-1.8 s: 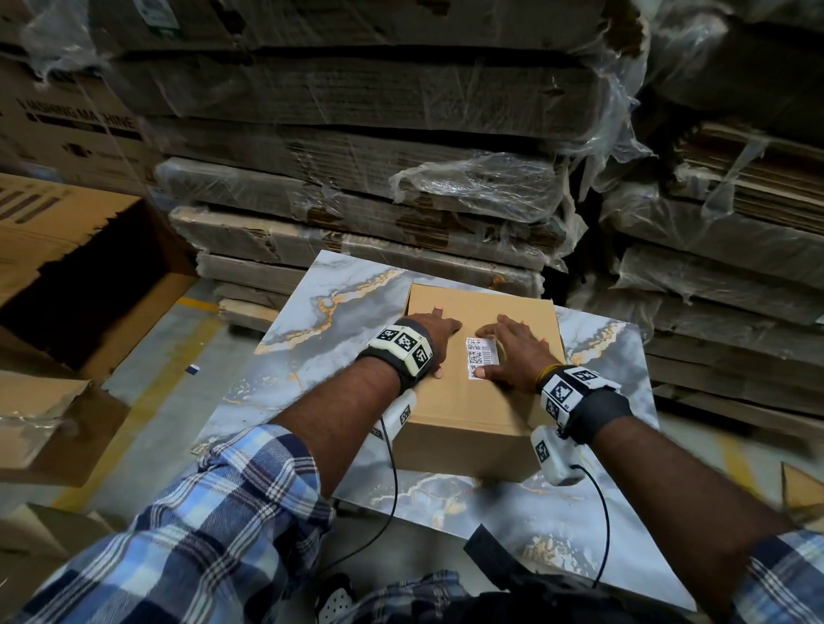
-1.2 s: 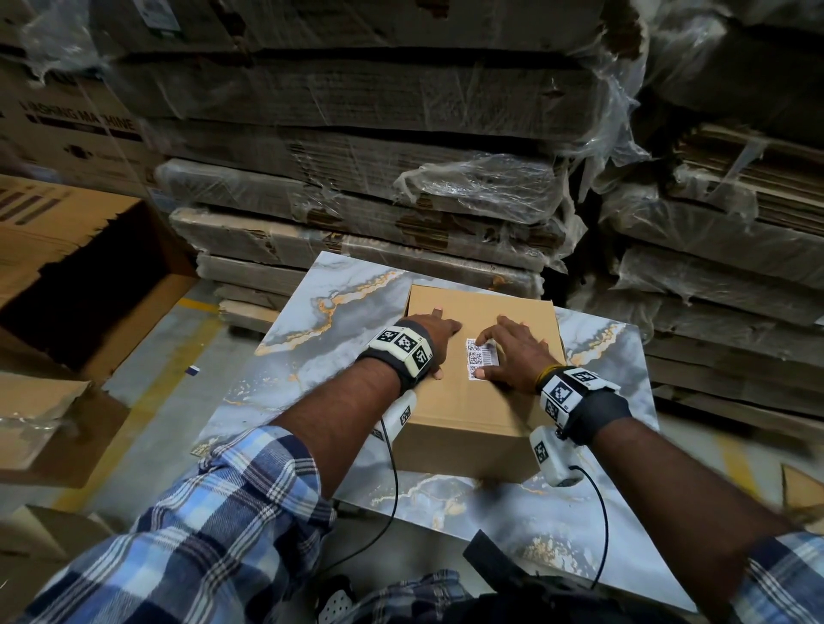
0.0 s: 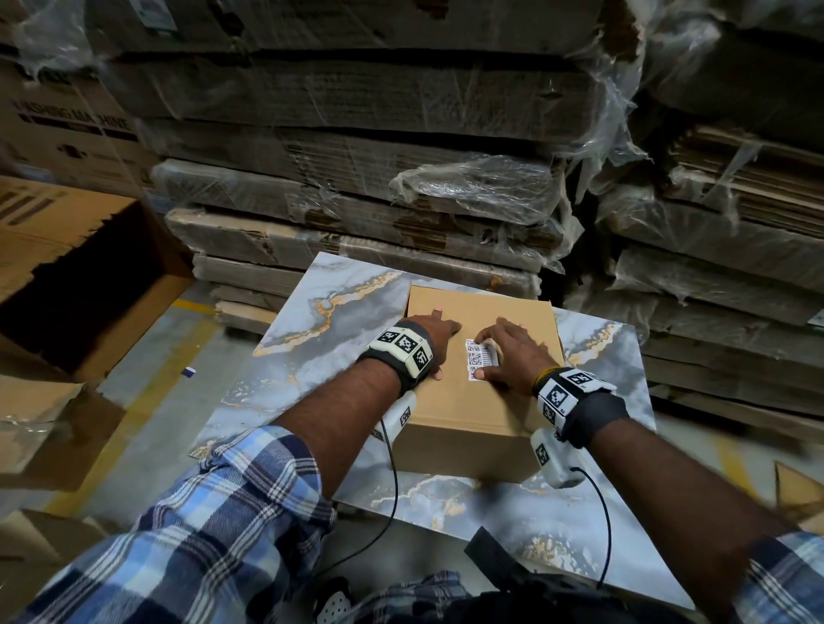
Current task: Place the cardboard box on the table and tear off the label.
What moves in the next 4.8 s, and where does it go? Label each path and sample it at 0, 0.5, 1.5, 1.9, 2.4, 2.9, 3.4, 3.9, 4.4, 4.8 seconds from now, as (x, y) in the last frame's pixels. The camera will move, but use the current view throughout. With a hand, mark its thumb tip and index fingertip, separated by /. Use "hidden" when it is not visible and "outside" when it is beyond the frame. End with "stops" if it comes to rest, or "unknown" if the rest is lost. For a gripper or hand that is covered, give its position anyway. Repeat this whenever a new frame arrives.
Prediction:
left hand: (434, 375)/(454, 321) (432, 371)/(455, 321) (433, 368)/(455, 322) (433, 371)/(455, 322) (433, 374)/(455, 322) (435, 363)/(455, 320) (438, 374)/(454, 324) (457, 369)/(460, 326) stops
right hand: (476, 375)/(477, 342) (475, 376)/(477, 343) (477, 374)/(479, 334) (476, 377)/(485, 341) (477, 373)/(494, 341) (497, 333)/(495, 330) (506, 345)/(500, 329) (488, 344)/(490, 324) (492, 339)/(493, 329) (494, 340)/(494, 328)

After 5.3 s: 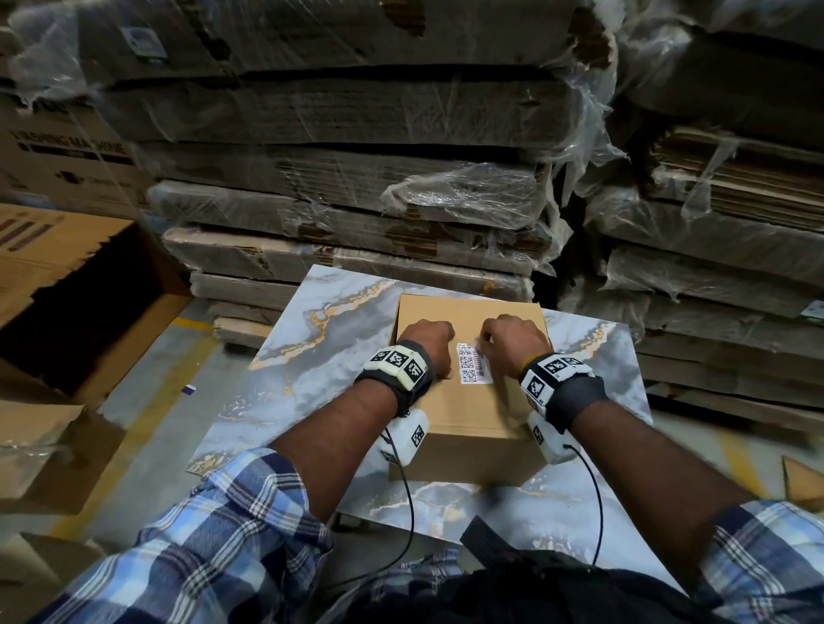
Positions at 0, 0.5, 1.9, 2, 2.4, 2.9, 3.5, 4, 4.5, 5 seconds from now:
white QR code label: (475, 363) (473, 362) (473, 355) (471, 351) (455, 316) (457, 301) (455, 306) (460, 312) stops
left hand: (450, 372)/(448, 331) (450, 372)/(451, 331) (463, 343)/(460, 340) (461, 337)/(456, 334) (440, 320)/(438, 308) (426, 373)/(440, 306) (430, 370)/(439, 307) (431, 372)/(443, 310) stops
right hand: (485, 337)/(485, 337) (483, 338)/(486, 336) (485, 340)/(493, 336) (484, 339)/(489, 331) (469, 382)/(480, 345) (437, 397)/(457, 349) (432, 421)/(448, 368) (439, 401)/(458, 354) (436, 393)/(463, 348) (430, 391)/(461, 347)

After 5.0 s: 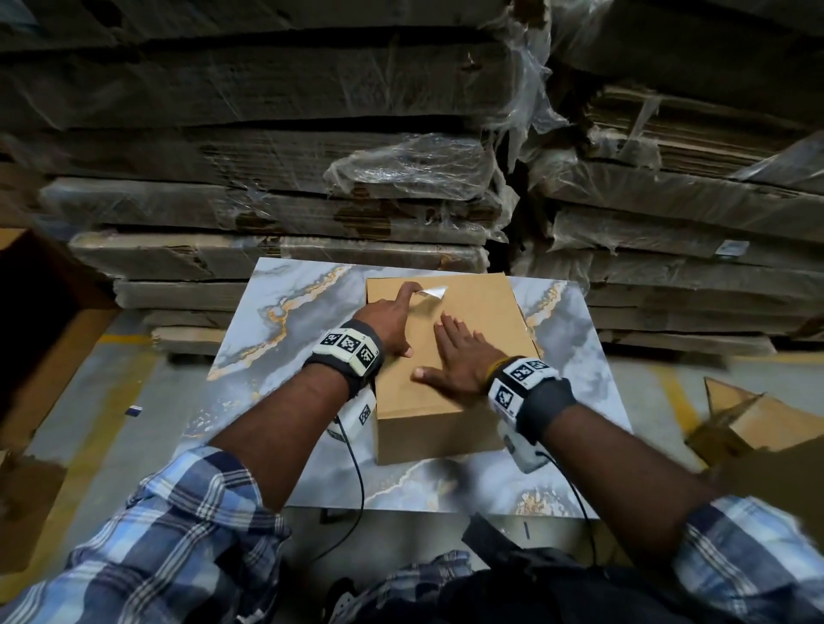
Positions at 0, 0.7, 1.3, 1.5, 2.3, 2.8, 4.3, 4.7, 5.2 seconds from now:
right hand: (414, 374)/(436, 325) (426, 396)/(430, 346) (404, 368)/(423, 322) (407, 395)/(425, 342) (408, 384)/(426, 333) (420, 398)/(433, 341) (416, 414)/(423, 354) (411, 408)/(422, 348) (420, 407)/(428, 353)

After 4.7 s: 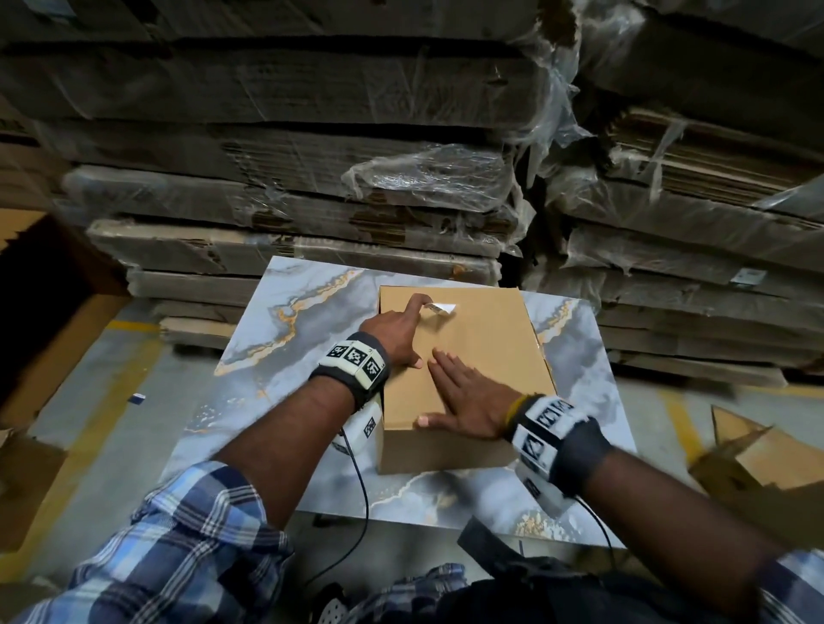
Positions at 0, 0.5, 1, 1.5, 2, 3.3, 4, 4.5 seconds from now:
right hand: (419, 421)/(432, 361) (428, 421)/(438, 365) (440, 421)/(448, 367) (453, 419)/(454, 368) (447, 411)/(449, 361) (434, 427)/(438, 370) (420, 381)/(439, 334) (426, 382)/(448, 335)

